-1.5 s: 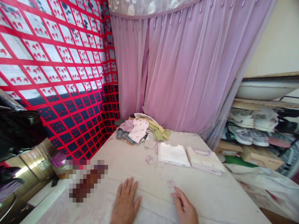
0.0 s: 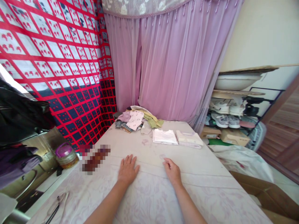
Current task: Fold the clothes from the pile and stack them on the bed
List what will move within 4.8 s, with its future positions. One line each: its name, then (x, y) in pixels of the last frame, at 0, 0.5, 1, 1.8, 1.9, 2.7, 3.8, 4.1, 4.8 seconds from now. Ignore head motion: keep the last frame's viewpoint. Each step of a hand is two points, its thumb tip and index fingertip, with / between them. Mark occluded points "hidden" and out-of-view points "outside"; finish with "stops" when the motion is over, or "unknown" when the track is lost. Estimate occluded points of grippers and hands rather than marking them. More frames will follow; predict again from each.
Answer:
right hand: (166, 162)/(163, 160) (165, 163)/(163, 160) (167, 161)/(164, 160) (166, 161)/(163, 161) (166, 161)/(163, 160) (165, 162)/(162, 161) (159, 156)/(157, 156) stops

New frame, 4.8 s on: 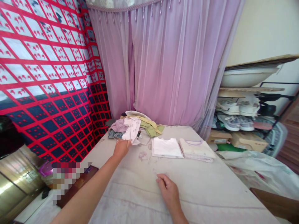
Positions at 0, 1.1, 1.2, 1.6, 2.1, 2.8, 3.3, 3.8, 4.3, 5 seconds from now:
pale pink printed pants: (132, 129) (136, 168) (138, 164) (143, 171) (149, 176) (139, 200) (137, 206) (126, 166) (147, 156) (157, 170)
left hand: (130, 140)/(130, 146) (112, 185)/(114, 205) (108, 184)/(112, 202) (104, 181)/(109, 189) (107, 179)/(109, 187) (111, 179)/(115, 174) (109, 179)/(116, 175) (100, 176)/(110, 172) (101, 176)/(109, 172) (124, 179)/(121, 166)
right hand: (159, 178)/(155, 177) (140, 174)/(144, 167) (136, 178)/(141, 168) (155, 198)/(151, 201) (149, 167)/(149, 164) (152, 172)/(151, 174) (115, 191)/(122, 187) (126, 118)/(129, 107) (178, 155)/(183, 149) (195, 181)/(197, 177)

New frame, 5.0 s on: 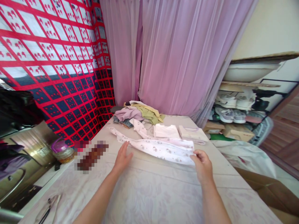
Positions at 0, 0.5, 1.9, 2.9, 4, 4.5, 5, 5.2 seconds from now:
pale pink printed pants: (158, 149) (156, 146) (162, 165) (160, 148) (164, 147) (162, 152) (165, 151) (165, 151)
left hand: (132, 152)/(129, 143) (139, 149)/(139, 141) (136, 135)/(140, 130) (131, 145)/(128, 140) (131, 162)/(132, 163) (141, 153)/(137, 158) (158, 149)/(157, 150) (157, 148)/(156, 148)
right hand: (189, 155)/(192, 153) (187, 157)/(190, 152) (188, 155)/(188, 156) (190, 155)/(194, 153) (171, 168)/(169, 171) (178, 157)/(176, 160) (186, 148)/(188, 150) (187, 149)/(189, 148)

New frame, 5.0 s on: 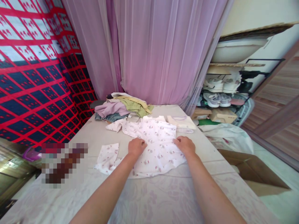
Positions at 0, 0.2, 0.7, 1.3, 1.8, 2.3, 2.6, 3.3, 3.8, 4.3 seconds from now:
left hand: (145, 144)/(144, 146) (144, 143)/(143, 143) (144, 145)/(147, 138) (152, 153)/(152, 143) (152, 159)/(152, 156) (145, 183)/(142, 182) (122, 166)/(117, 169) (96, 162)/(96, 157) (97, 169)/(102, 163) (121, 157)/(121, 157)
right hand: (174, 139)/(177, 140) (175, 140)/(177, 138) (181, 137)/(180, 133) (170, 146)/(169, 140) (184, 155)/(189, 160) (190, 154)/(190, 153) stops

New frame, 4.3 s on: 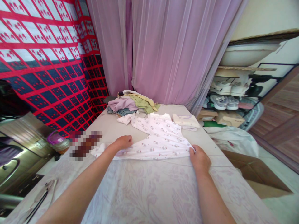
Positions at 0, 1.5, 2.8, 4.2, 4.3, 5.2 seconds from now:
pale pink printed pants: (157, 137) (154, 135) (156, 138) (157, 128) stops
left hand: (130, 144)/(130, 144) (103, 145)/(106, 144) (132, 120)/(131, 121) (119, 143)/(118, 144) (118, 139)/(118, 140) (119, 147)/(119, 149)
right hand: (192, 148)/(192, 146) (158, 152)/(156, 153) (175, 124)/(172, 120) (185, 135)/(186, 138) (187, 134)/(189, 137) (174, 142)/(170, 141)

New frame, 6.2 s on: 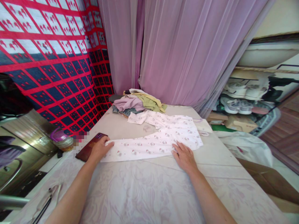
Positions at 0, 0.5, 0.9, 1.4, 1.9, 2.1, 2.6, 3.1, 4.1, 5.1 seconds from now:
left hand: (113, 142)/(110, 143) (134, 154)/(134, 146) (136, 157)/(135, 146) (134, 158)/(133, 145) (134, 158)/(136, 147) (134, 160)/(136, 147) (134, 161)/(136, 148) (122, 156)/(121, 146) stops
right hand: (174, 151)/(173, 145) (173, 149)/(173, 142) (164, 148)/(164, 140) (183, 141)/(183, 137) (201, 140)/(202, 142) (207, 143)/(208, 143) (180, 149)/(181, 142) (178, 157)/(179, 149) unknown

